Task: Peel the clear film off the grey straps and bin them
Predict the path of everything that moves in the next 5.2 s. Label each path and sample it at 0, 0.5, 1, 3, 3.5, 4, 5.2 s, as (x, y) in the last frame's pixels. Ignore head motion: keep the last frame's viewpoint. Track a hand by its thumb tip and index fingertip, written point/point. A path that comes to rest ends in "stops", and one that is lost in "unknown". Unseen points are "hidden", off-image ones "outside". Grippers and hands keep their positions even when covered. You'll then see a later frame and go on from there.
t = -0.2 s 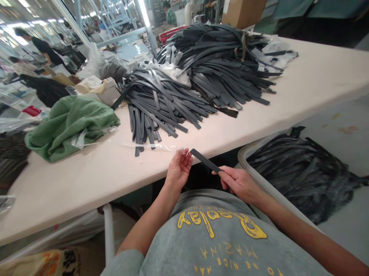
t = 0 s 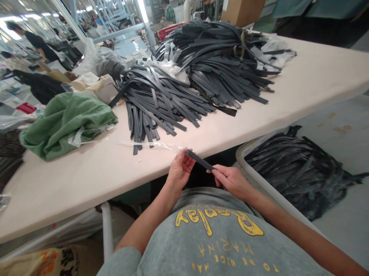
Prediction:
grey strap: (211, 168) (224, 176) (227, 177) (183, 167) (182, 170) (181, 189) (268, 185)
clear plastic sleeve: (153, 145) (151, 145) (161, 161) (162, 163) (168, 166) (181, 189) (262, 188)
left hand: (183, 149)/(185, 151) (188, 161)/(190, 164) (200, 171)/(202, 172) (206, 175)/(207, 174) (201, 182)/(204, 180) (112, 148)/(113, 142) (242, 193)/(243, 190)
right hand: (212, 171)/(208, 176) (229, 178)/(222, 167) (235, 177)/(227, 165) (210, 178)/(207, 168) unknown

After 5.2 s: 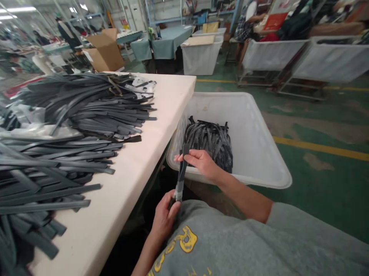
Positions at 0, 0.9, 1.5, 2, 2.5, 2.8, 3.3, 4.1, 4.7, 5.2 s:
clear plastic sleeve: hidden hidden hidden (42, 131) (8, 150) (37, 174) (92, 164) (51, 208) hidden outside
grey strap: hidden hidden hidden hidden hidden hidden hidden hidden outside (21, 246)
left hand: (177, 201)/(179, 195) (165, 224)/(165, 216) (79, 264)/(83, 251) unknown
right hand: (183, 156)/(177, 161) (216, 148)/(215, 145) (101, 132)/(98, 132) (59, 133)/(65, 132) (59, 165)/(66, 167) (91, 197)/(93, 200) (125, 185)/(132, 184) (130, 183)/(132, 185) (69, 210)/(70, 205) (102, 229)/(108, 226)

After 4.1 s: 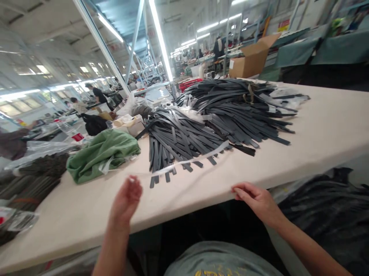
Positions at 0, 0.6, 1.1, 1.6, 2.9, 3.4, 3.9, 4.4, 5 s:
clear plastic sleeve: (187, 161) outside (148, 201) (148, 194) (140, 204) (153, 212) (154, 216) (157, 198) (162, 195)
grey strap: hidden (165, 144) (169, 167) (223, 227) (212, 219) (222, 219) (216, 217) (226, 231) (216, 237)
left hand: (126, 181)/(130, 183) (23, 202)/(16, 201) (176, 181)/(179, 181) (177, 180)/(178, 180) (181, 198)/(184, 198) (204, 215)/(206, 218) (201, 214)/(205, 217) (200, 214)/(205, 214) (201, 228)/(205, 223)
right hand: (236, 189)/(232, 191) (183, 167)/(185, 164) (199, 199)/(203, 201) outside/(279, 262) (217, 224)/(216, 230) (229, 216)/(222, 204) (230, 219)/(222, 205) (242, 240)/(247, 244) (226, 248)/(234, 259)

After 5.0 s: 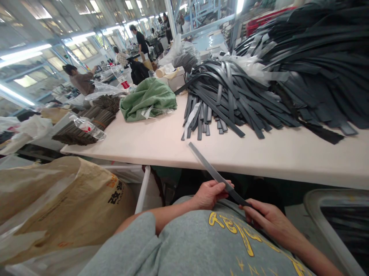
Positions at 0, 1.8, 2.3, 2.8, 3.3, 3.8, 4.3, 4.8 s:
clear plastic sleeve: (193, 148) (245, 188) (332, 247) outside (291, 231) (272, 213) outside outside
grey strap: (236, 196) (269, 207) (363, 270) outside (296, 237) (274, 216) outside outside
left hand: (225, 184)/(228, 183) (265, 203)/(266, 206) (254, 191)/(256, 195) (254, 193)/(256, 195) (256, 195)/(259, 198) (263, 200)/(277, 211) (288, 210)/(294, 218) outside
right hand: (244, 207)/(246, 217) (281, 218)/(272, 202) unknown

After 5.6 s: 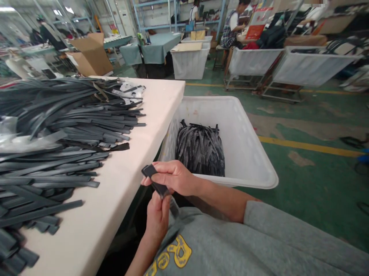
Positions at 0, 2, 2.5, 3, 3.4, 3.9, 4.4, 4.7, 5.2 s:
clear plastic sleeve: hidden (13, 143) outside outside outside outside hidden hidden outside
right hand: (151, 177)/(143, 185) (40, 143)/(34, 136) (14, 177)/(36, 178) (17, 255)/(3, 272) (32, 268)/(40, 272) outside/(1, 175) outside outside (48, 269)/(77, 262)

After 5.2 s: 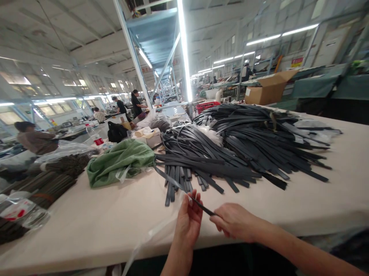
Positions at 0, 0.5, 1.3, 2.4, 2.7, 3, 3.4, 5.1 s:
clear plastic sleeve: (147, 238) (137, 261) (152, 254) (158, 263) (162, 265) (156, 270) (161, 269) outside
grey strap: (193, 200) (227, 267) (206, 265) (191, 262) (195, 261) (191, 259) (190, 261) outside
left hand: (187, 195)/(189, 195) (167, 208)/(170, 207) (155, 246)/(159, 244) (174, 259)/(177, 256) (178, 258)/(181, 255) (173, 260)/(175, 257) (175, 260)/(177, 258) (181, 259)/(189, 255)
right hand: (212, 217)/(220, 234) outside (217, 272)/outside (194, 267)/(184, 248) (197, 262)/(187, 247) (195, 264)/(186, 244) (197, 265)/(188, 247) unknown

